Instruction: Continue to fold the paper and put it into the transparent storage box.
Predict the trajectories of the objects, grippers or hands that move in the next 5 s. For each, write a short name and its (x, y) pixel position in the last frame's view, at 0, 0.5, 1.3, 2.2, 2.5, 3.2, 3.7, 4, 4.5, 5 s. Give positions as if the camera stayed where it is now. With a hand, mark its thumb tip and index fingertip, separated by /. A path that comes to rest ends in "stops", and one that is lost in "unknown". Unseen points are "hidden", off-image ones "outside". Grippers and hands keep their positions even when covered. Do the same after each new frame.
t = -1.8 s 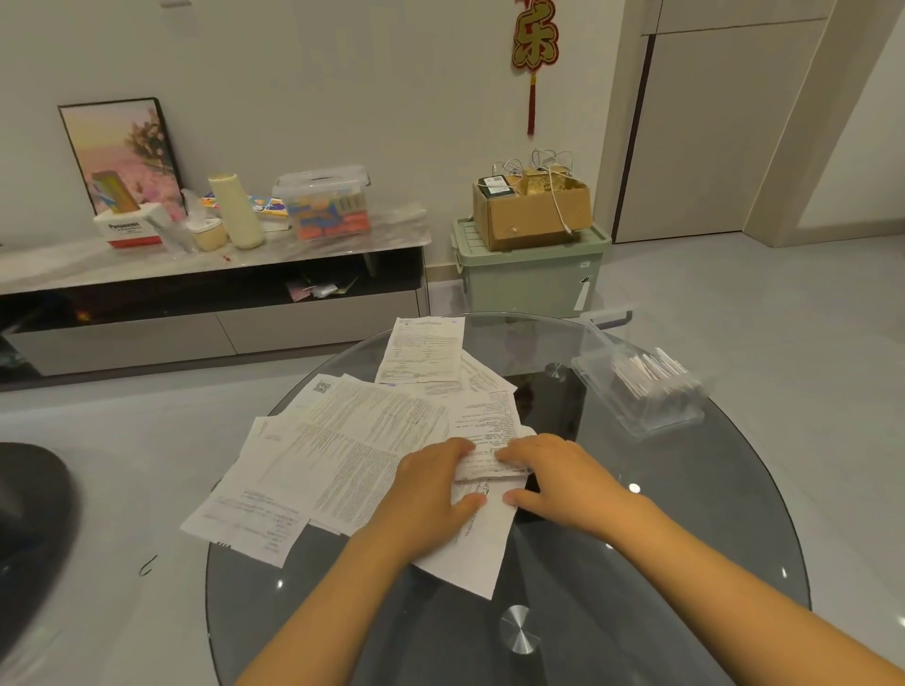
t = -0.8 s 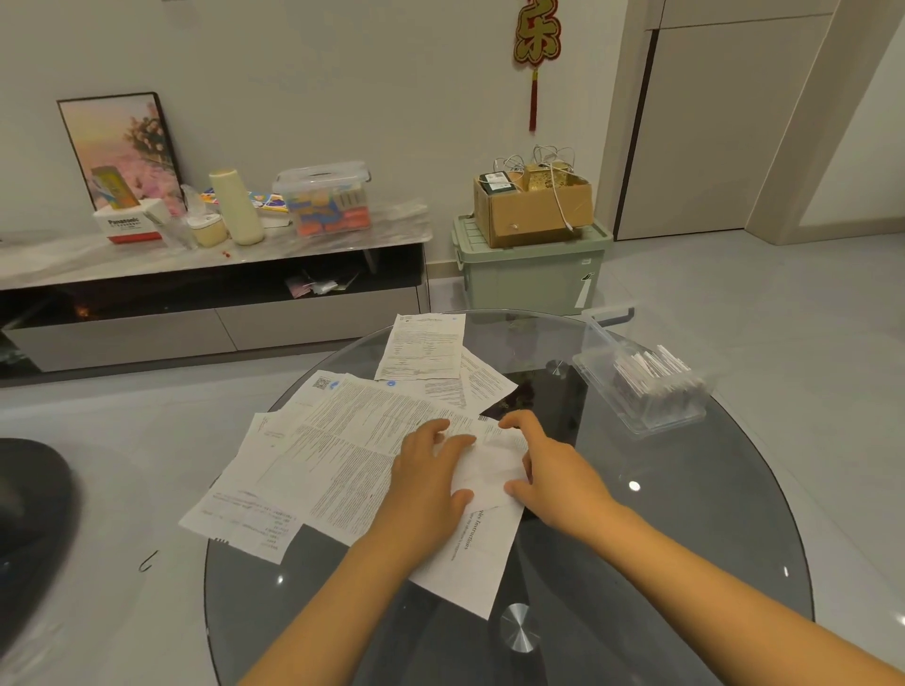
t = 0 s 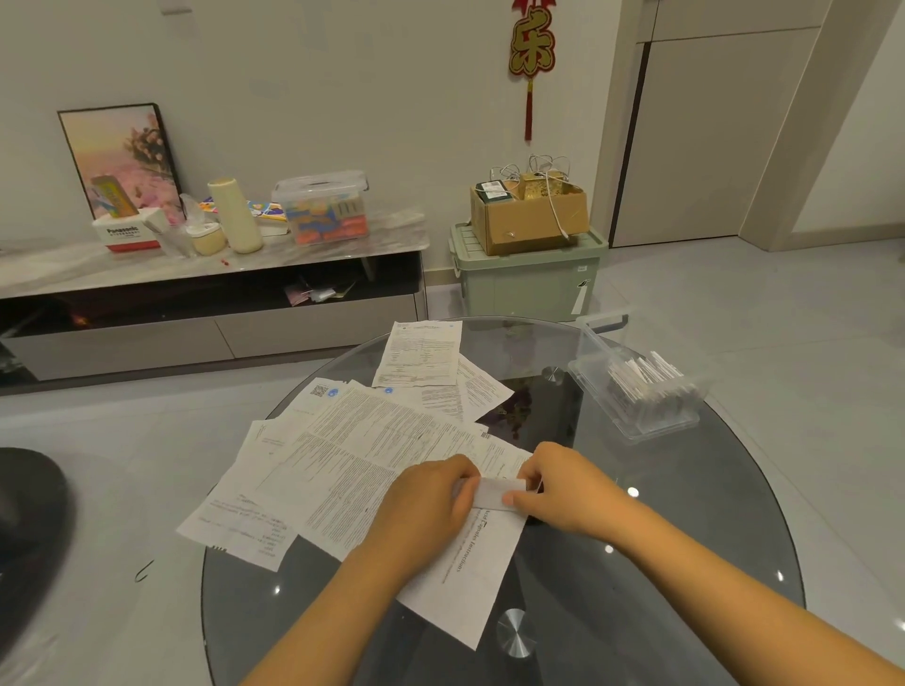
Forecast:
small white paper slip: (495, 491) (487, 481) (485, 497) (491, 505) (477, 491) (482, 496) (526, 448) (555, 422) (688, 334) (685, 350)
left hand: (481, 470)/(483, 470) (474, 476)/(475, 458) (454, 490)/(471, 485) (494, 499)/(477, 517) (478, 483)/(480, 466) (464, 479)/(467, 459) (518, 434)/(524, 435) (540, 400)/(551, 404) (662, 350)/(671, 355) (681, 360)/(668, 378)
right hand: (503, 496)/(529, 505) (501, 498)/(507, 463) (507, 522)/(499, 500) (505, 491)/(492, 507) (485, 502)/(493, 496) (462, 519)/(468, 477) (533, 438)/(525, 441) (564, 411)/(553, 411) (702, 337)/(697, 340) (708, 353)/(703, 359)

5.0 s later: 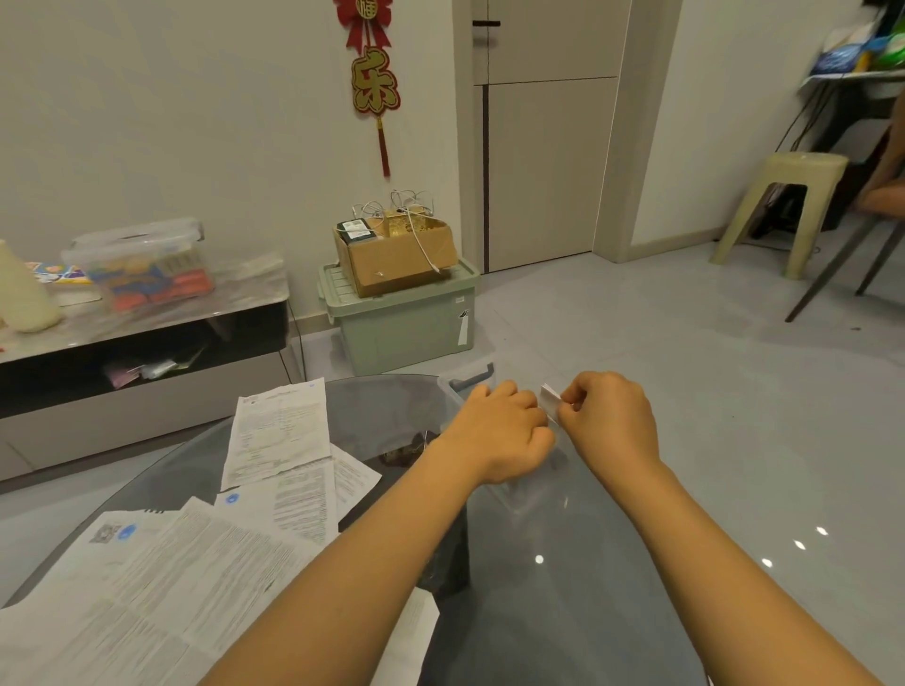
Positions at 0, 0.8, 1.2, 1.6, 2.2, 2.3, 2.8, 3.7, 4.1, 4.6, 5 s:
large printed leaflet: (184, 601) (184, 601) (184, 601) (184, 601) (293, 653) (306, 643) (294, 598) (303, 615) (303, 621) (300, 598) (309, 593)
left hand: (545, 416)/(540, 429) (538, 417)/(550, 417) (512, 403)/(521, 379) (354, 538)/(361, 495) outside/(314, 587) outside/(331, 583) outside/(338, 606) (172, 597)/(185, 628) (243, 634)/(163, 553) (316, 662)/(285, 573) outside/(299, 637)
right hand: (573, 398)/(569, 405) (573, 393)/(557, 393) (570, 396)/(552, 387) (447, 483)/(424, 471) (381, 607)/(371, 561) (394, 623)/(384, 559) (398, 570)/(392, 580) (386, 565)/(403, 573) (373, 542)/(390, 543) (300, 677)/(310, 659) (331, 642)/(339, 608)

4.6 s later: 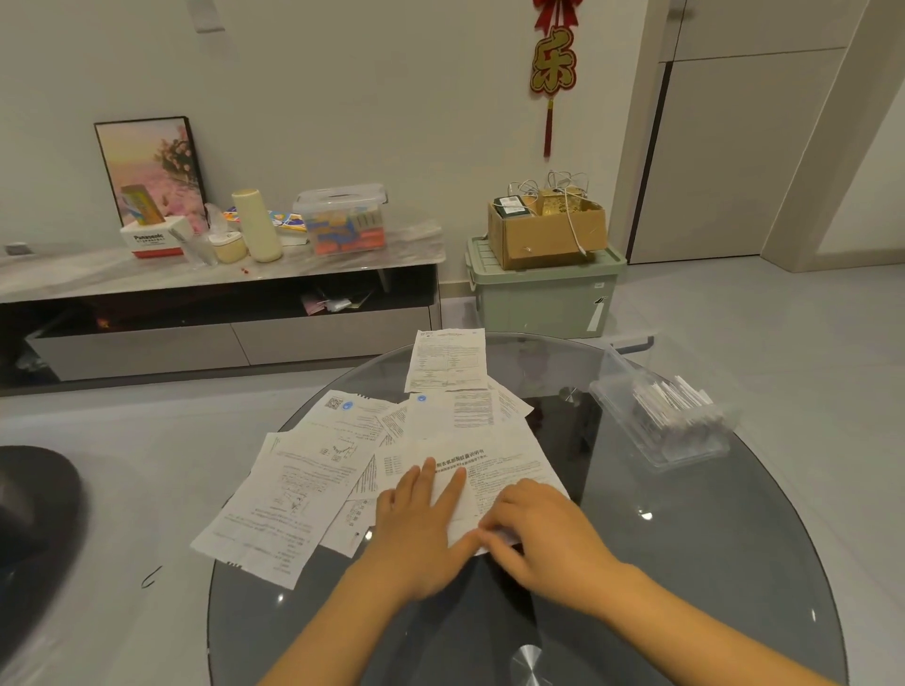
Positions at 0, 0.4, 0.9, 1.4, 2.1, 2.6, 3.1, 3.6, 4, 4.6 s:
large printed leaflet: (470, 478) (480, 474) (492, 468) (484, 474) (497, 486) (491, 481) (515, 498) (508, 496) (515, 504) (532, 517)
left hand: (480, 523)/(460, 458) (454, 570)/(472, 501) (460, 525)/(465, 509) (446, 464)/(440, 434) (487, 521)/(494, 486) (520, 535)/(520, 490) (494, 511)/(459, 544) (494, 520)/(466, 435) (498, 522)/(507, 477) (522, 541)/(530, 524)
right hand: (477, 523)/(478, 519) (499, 509)/(500, 492) (478, 528)/(480, 516) (542, 474)/(545, 484) (536, 503)/(526, 469) (547, 529)/(532, 520) (549, 514)/(554, 516) (520, 520)/(537, 463) (540, 509)/(517, 471) (535, 570)/(527, 517)

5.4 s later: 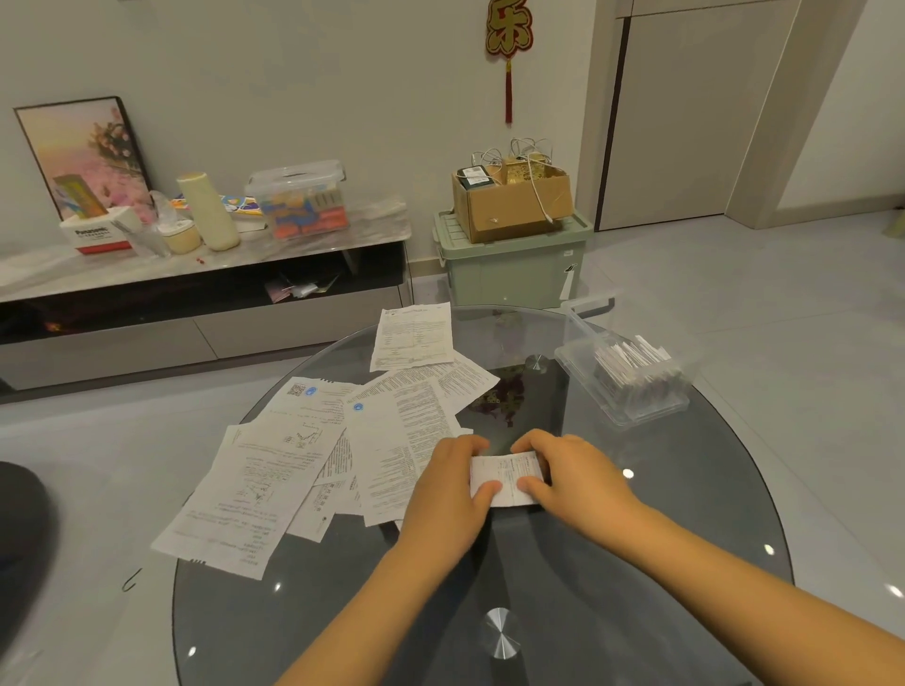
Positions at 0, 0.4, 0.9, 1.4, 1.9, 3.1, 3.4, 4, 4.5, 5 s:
large printed leaflet: (505, 478) (508, 483) (512, 474) (567, 415) (628, 329) (661, 347) hidden hidden hidden hidden
printed leaflet with blue logo: (400, 441) (400, 441) (400, 441) (400, 441) (400, 441) (400, 441) (400, 441) (400, 441) (400, 441) (429, 438)
left hand: (496, 474)/(491, 441) (490, 477)/(503, 466) (505, 474)/(508, 483) (546, 384)/(557, 385) (600, 323)/(597, 307) (663, 343)/(658, 362) (663, 344)/(664, 354) (581, 366)/(603, 334) (446, 484)/(423, 432) (430, 484)/(432, 458)
right hand: (512, 471)/(505, 443) (514, 467)/(505, 454) (514, 474)/(519, 480) (583, 390)/(571, 392) (656, 325)/(648, 324) (692, 335)/(681, 340) (680, 343)/(684, 351) (634, 336)/(617, 331) (515, 438)/(500, 427) (473, 500)/(457, 452)

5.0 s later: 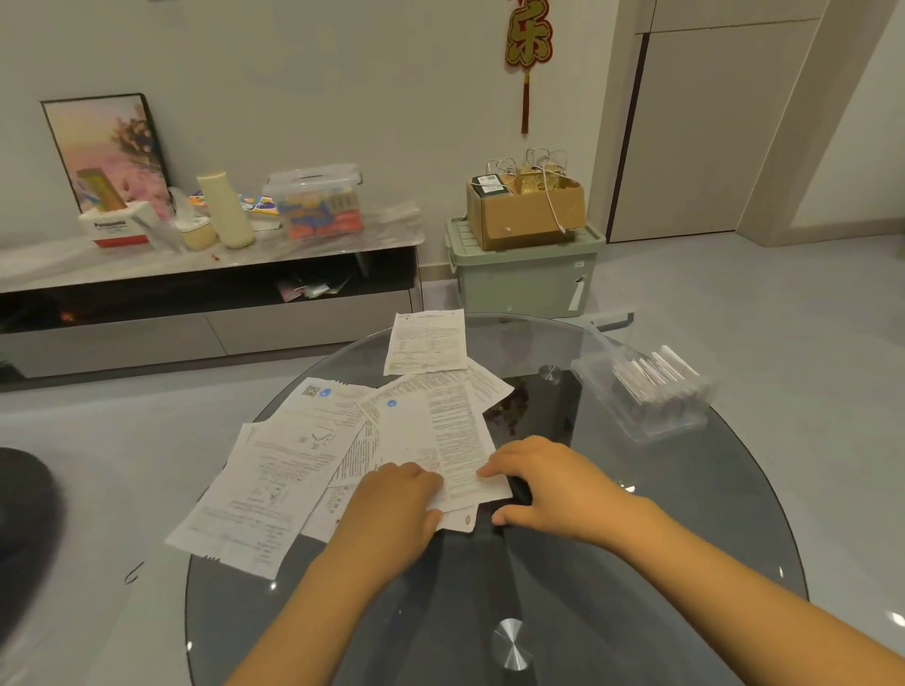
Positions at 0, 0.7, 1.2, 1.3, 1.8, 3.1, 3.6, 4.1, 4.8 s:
printed leaflet with blue logo: (441, 444) (478, 486) (490, 501) (494, 500) (498, 492) (496, 482) (498, 488) (524, 437) (688, 323)
left hand: (443, 490)/(445, 465) (447, 469)/(426, 458) (475, 504)/(474, 466) (512, 530)/(494, 479) (483, 489)/(495, 482) (481, 482)/(476, 450) (498, 494)/(494, 461) (521, 416)/(530, 421) (666, 348)/(675, 345)
right hand: (487, 509)/(471, 460) (499, 461)/(501, 438) (518, 490)/(502, 473) (527, 487)/(510, 490) (522, 454)/(493, 440) (500, 484)/(489, 452) (495, 497)/(486, 465) (536, 413)/(530, 413) (715, 327)/(709, 330)

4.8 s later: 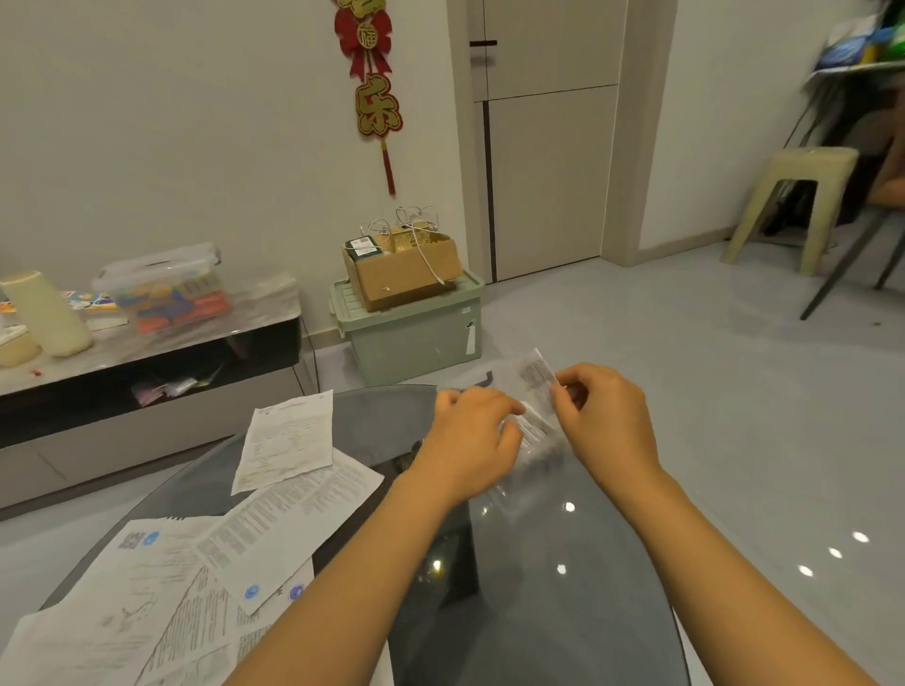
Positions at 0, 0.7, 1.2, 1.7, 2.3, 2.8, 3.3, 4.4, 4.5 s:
printed leaflet with blue logo: (539, 376) (533, 403) (547, 423) hidden hidden hidden hidden hidden hidden
densely printed leaflet with blank back: outside outside outside outside (338, 668) (345, 666) (363, 639) (368, 641) (371, 639)
left hand: (514, 413)/(527, 404) (535, 426)/(541, 430) (535, 425)/(548, 410) (445, 484)/(463, 445) outside/(342, 642) outside (307, 658)/(303, 583) outside/(390, 635) outside/(392, 649)
right hand: (555, 383)/(551, 386) (562, 414)/(556, 423) (565, 407)/(554, 410) (472, 457)/(458, 432) (383, 669)/(361, 616) (383, 677)/(402, 672) (404, 640)/(434, 636) (408, 670)/(409, 655) (400, 650)/(407, 648)

